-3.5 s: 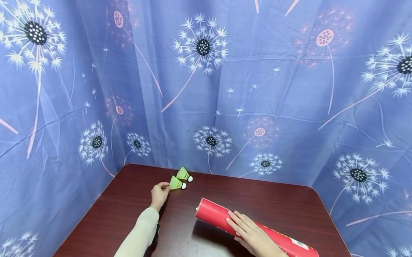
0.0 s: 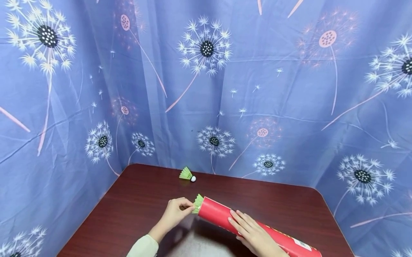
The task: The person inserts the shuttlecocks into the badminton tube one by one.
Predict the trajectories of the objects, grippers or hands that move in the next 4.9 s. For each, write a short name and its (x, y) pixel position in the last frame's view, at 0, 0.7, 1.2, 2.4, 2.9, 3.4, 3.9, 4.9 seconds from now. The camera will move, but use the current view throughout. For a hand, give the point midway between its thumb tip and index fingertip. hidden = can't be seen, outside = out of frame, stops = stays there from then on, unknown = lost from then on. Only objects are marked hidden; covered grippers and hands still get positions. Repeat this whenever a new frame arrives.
green shuttlecock: (187, 174) (187, 174) (187, 174) (187, 174) (187, 174) (188, 180) (189, 181) (194, 197)
left hand: (197, 208) (202, 209) (202, 209) (181, 174) (185, 175) (185, 184) (184, 185) (187, 202)

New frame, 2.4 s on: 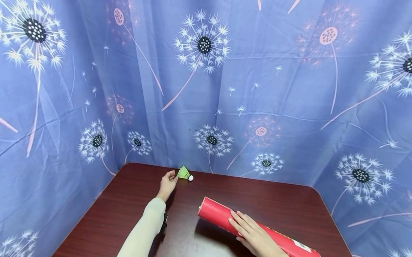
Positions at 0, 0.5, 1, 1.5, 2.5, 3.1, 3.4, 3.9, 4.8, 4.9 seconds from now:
green shuttlecock: (185, 173) (185, 174) (185, 180) (187, 182) (191, 199) (196, 203) stops
left hand: (179, 173) (183, 174) (182, 184) (181, 185) (184, 203) (193, 206) (193, 206) (196, 207) stops

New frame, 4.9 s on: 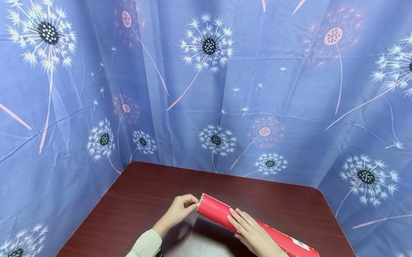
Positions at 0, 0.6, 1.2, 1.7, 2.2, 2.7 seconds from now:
red badminton tube: (256, 229) (256, 228) (258, 227) (262, 221) (267, 220) (269, 221)
left hand: (201, 206) (200, 208) (189, 204) (182, 206) (181, 209) (182, 211)
right hand: (233, 228) (232, 228) (234, 224) (238, 212) (242, 207) (245, 209)

